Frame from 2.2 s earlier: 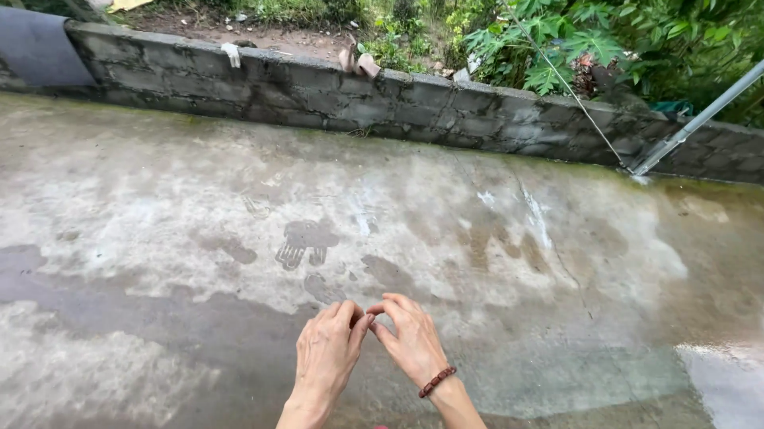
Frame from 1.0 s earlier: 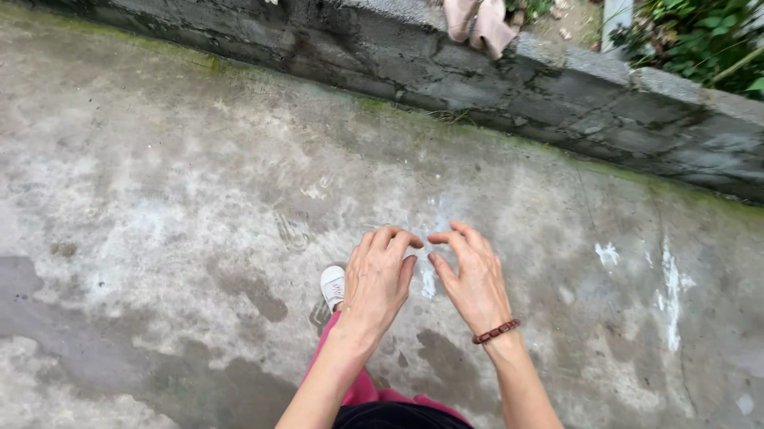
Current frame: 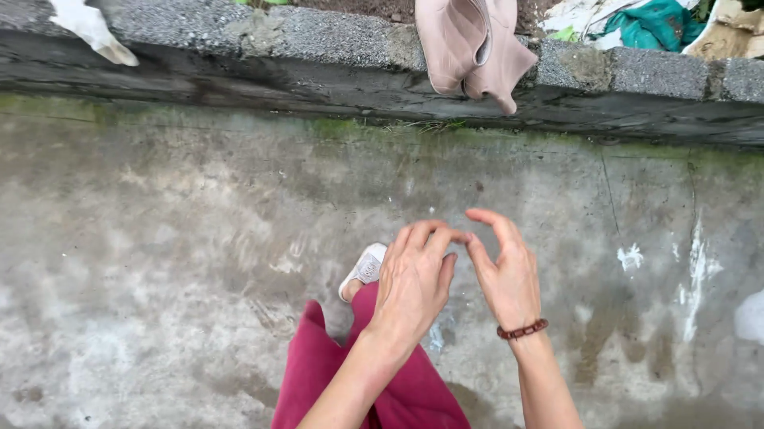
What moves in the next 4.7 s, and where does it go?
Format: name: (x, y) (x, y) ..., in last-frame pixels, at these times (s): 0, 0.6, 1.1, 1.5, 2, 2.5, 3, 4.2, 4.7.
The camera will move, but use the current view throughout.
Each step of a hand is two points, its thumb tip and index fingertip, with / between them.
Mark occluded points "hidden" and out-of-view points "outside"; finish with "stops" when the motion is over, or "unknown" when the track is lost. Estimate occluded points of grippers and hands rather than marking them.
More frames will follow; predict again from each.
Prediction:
pink rubber ankle boot: (446, 42) (446, 42) (442, 57) (427, 17) outside outside outside (529, 209) outside
pink rubber ankle boot: (501, 57) (501, 57) (499, 58) (508, 4) outside outside outside (595, 256) outside
left hand: (450, 259)/(460, 237) (512, 73)/(443, 14) (437, 77)/(415, 78) (422, 7)/(414, 13) outside outside outside (528, 229)/(515, 227) outside
right hand: (469, 235)/(474, 213) (523, 100)/(529, 127) (511, 101)/(514, 124) (522, 49)/(530, 63) outside (550, 5)/outside outside (520, 258)/(522, 270) outside

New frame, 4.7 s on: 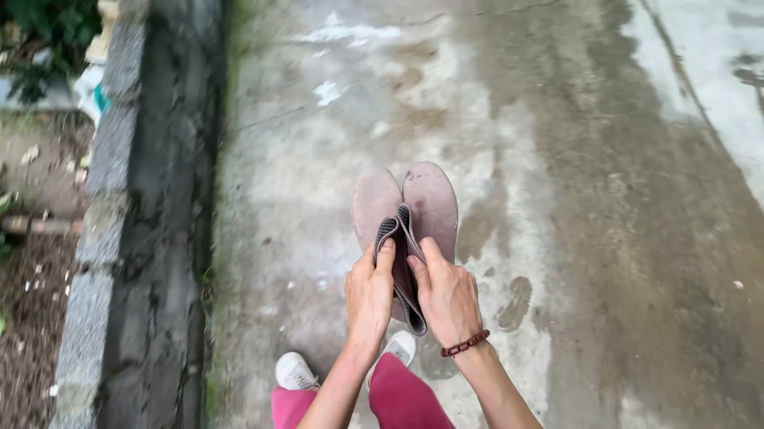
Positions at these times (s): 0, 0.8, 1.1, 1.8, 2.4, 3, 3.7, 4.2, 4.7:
pink rubber ankle boot: (380, 226) (730, 134) outside outside outside outside outside outside outside
pink rubber ankle boot: (430, 222) outside outside outside outside outside outside outside outside
left hand: (385, 241)/(389, 243) (754, 135)/(729, 150) outside outside outside outside outside outside outside
right hand: (412, 256)/(424, 256) outside outside outside outside outside outside outside outside

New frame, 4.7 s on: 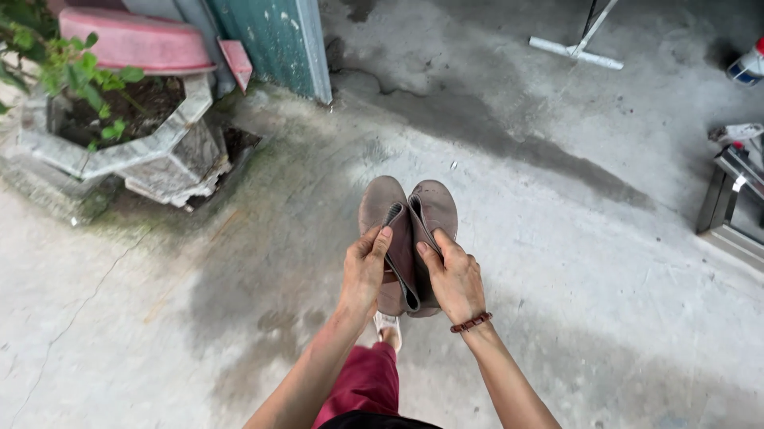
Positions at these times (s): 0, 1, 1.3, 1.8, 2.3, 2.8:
pink rubber ankle boot: (387, 232) outside outside outside outside outside
pink rubber ankle boot: (432, 235) outside outside outside outside outside
left hand: (384, 229)/(399, 227) outside outside outside outside outside
right hand: (422, 244)/(437, 259) outside outside outside outside outside

